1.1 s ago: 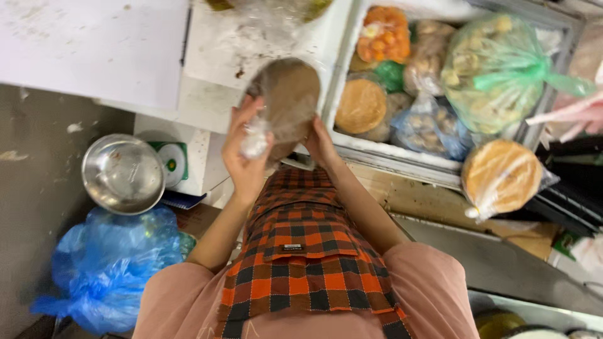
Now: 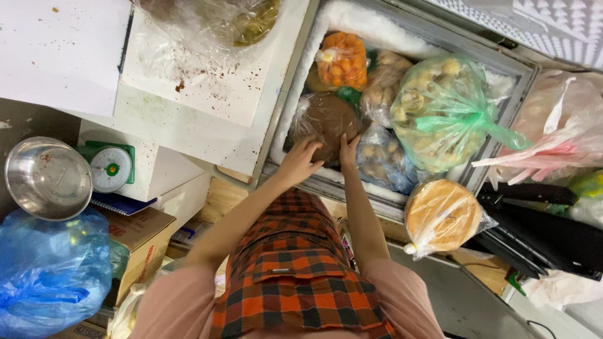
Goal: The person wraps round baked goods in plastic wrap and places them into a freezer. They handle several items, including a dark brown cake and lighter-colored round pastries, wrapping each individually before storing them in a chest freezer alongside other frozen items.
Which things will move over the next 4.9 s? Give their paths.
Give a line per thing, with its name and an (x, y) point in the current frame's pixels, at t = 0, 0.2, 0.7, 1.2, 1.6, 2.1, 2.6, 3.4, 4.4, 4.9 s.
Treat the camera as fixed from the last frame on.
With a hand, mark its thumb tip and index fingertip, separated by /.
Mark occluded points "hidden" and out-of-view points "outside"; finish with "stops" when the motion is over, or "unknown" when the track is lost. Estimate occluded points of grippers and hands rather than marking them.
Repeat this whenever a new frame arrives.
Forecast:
dark brown round cake in plastic: (325, 124) (328, 125) (321, 110) (330, 120) (330, 124) (330, 124) (330, 124) hidden hidden hidden
golden round cake in plastic: (443, 216) (443, 216) (443, 216) (429, 202) (392, 211) (409, 254) (403, 284) (404, 258) (396, 295) (377, 322)
green plastic bag of food: (441, 111) (441, 111) (441, 111) (441, 111) (441, 111) (441, 111) (440, 109) (331, 121) (407, 168) hidden
white chest freezer lid: (537, 24) (537, 24) (537, 24) (537, 24) (537, 24) (537, 24) (537, 24) hidden (464, 76) (409, 136)
left hand: (322, 164)/(318, 143) (328, 158)/(332, 114) (324, 149)/(333, 103) (350, 158)/(355, 124) (355, 187)/(359, 158) (385, 216)/(390, 207) (433, 151)/(475, 122) (312, 142)/(341, 104) (408, 78)/(437, 34) (300, 191)/(294, 180)
right hand: (343, 131)/(361, 126) (350, 158)/(366, 146) (403, 252)/(405, 252) (404, 220)/(399, 213) (369, 232)/(369, 225) (392, 266)/(392, 250) (384, 296)/(387, 279) (404, 275)/(401, 255) (397, 297)/(402, 264) (372, 329)/(377, 301)

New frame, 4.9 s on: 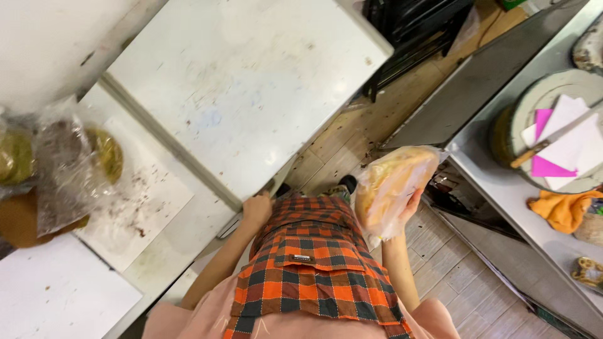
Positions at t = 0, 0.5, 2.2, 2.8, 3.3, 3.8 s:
golden round cake in plastic: (396, 190) (446, 133) outside outside outside outside
white chest freezer lid: (247, 89) (206, 82) stops
left hand: (274, 199)/(265, 200) (304, 193)/(286, 190) unknown
right hand: (424, 191)/(405, 170) (488, 140)/(469, 128) outside outside outside outside

